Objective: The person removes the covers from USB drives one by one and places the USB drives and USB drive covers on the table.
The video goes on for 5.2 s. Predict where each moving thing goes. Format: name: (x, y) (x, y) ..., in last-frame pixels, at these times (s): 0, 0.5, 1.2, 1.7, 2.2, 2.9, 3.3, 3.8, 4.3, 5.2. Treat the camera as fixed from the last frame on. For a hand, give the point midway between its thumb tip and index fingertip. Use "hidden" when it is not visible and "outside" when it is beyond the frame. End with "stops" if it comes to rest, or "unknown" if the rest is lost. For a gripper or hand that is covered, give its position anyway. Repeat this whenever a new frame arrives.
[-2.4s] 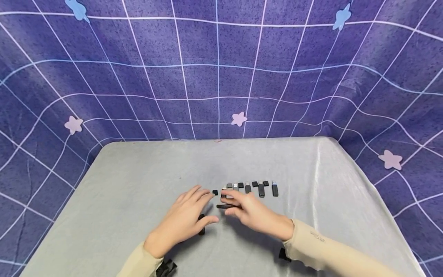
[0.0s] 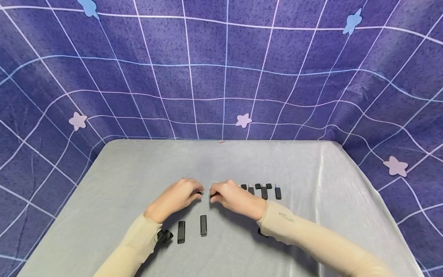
black USB drive: (204, 223) (204, 223) (204, 223) (204, 226) (210, 215) (230, 206) (236, 210) (237, 215) (237, 218) (235, 219)
small black USB cap: (204, 233) (204, 233) (204, 233) hidden hidden (220, 208) (222, 211) (225, 217) stops
left hand: (198, 195) (202, 195) (196, 198) (191, 207) (199, 209) (218, 213) (221, 214) (221, 223) (221, 225) (219, 226)
right hand: (207, 198) (205, 204) (201, 221) (196, 231) (204, 216) (216, 204) (216, 207) (223, 215) (225, 217) (224, 226)

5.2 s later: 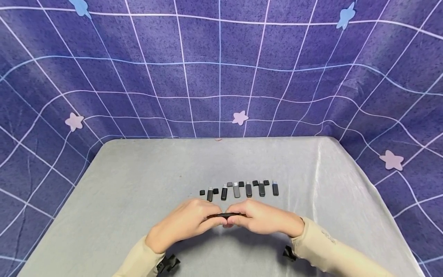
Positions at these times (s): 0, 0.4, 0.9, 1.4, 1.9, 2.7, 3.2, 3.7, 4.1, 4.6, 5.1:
left hand: (216, 223) (220, 224) (220, 224) (221, 228) (220, 223) (217, 228) (213, 226) (211, 221) (212, 220) (219, 223) (225, 223)
right hand: (221, 223) (226, 225) (226, 223) (225, 227) (218, 220) (223, 228) (229, 225) (232, 221) (229, 216) (220, 212) (221, 209)

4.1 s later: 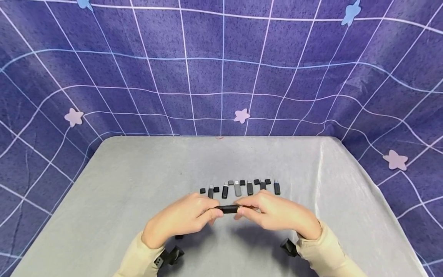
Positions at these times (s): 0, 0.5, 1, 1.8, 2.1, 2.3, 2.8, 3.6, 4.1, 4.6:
black USB drive: (230, 209) (234, 211) (231, 214) (237, 214) (238, 217) (237, 218) (235, 215) (233, 212) (235, 212) (240, 221)
left hand: (213, 218) (220, 221) (227, 221) (223, 222) (225, 225) (223, 225) (217, 222) (214, 220) (217, 221) (226, 228)
right hand: (231, 213) (221, 210) (222, 207) (229, 224) (232, 228) (232, 229) (233, 226) (234, 223) (226, 218) (218, 214)

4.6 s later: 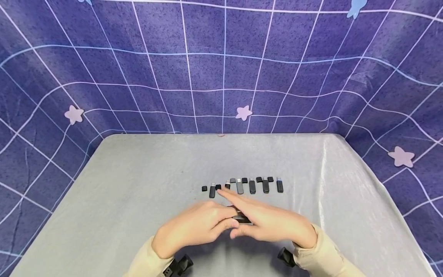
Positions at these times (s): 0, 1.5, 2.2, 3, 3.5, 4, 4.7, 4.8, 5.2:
black USB drive: (243, 219) (240, 217) (239, 214) (245, 214) (240, 223) (242, 218) (236, 211) stops
left hand: (229, 226) (223, 224) (218, 219) (230, 219) (232, 229) (225, 225) (215, 219) (215, 218) (220, 219)
right hand: (220, 212) (234, 229) (239, 225) (222, 210) (219, 218) (227, 228) (233, 223) (230, 219) (223, 210)

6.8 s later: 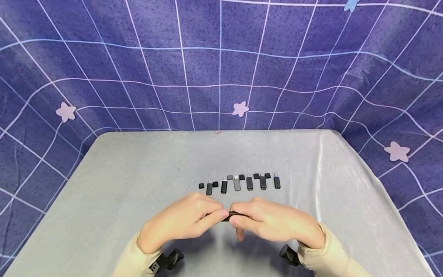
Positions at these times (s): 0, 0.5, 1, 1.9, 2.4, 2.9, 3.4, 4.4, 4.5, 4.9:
black USB drive: (234, 215) (231, 208) (233, 210) (236, 218) (239, 218) (238, 215) (238, 215) (250, 201) (260, 185) (232, 174)
small black USB cap: hidden (220, 206) (220, 209) hidden hidden (226, 216) (225, 216) (197, 198) (194, 197) (184, 190)
left hand: (213, 220) (213, 214) (220, 217) (228, 225) (223, 225) (216, 224) (219, 223) (200, 214) (188, 208) (184, 191)
right hand: (229, 226) (221, 209) (219, 210) (220, 224) (233, 231) (238, 227) (235, 225) (234, 202) (242, 189) (224, 172)

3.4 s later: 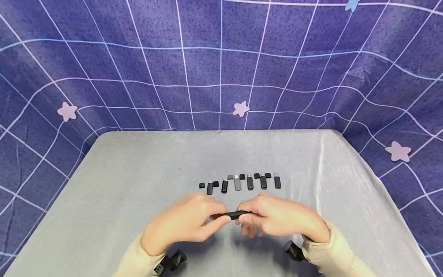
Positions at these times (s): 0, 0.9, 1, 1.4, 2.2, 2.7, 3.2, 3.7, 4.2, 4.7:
black USB drive: (239, 214) (251, 200) (261, 184) (233, 173) (198, 188) stops
small black USB cap: (226, 215) (198, 198) (195, 196) (185, 190) (186, 184) stops
left hand: (219, 222) (200, 214) (188, 208) (184, 190) (184, 185) (185, 187) (186, 185) (180, 191) (162, 215) (173, 215)
right hand: (235, 225) (235, 201) (243, 189) (224, 171) (195, 186) (191, 185) (191, 184) (188, 189) (172, 220) (183, 224)

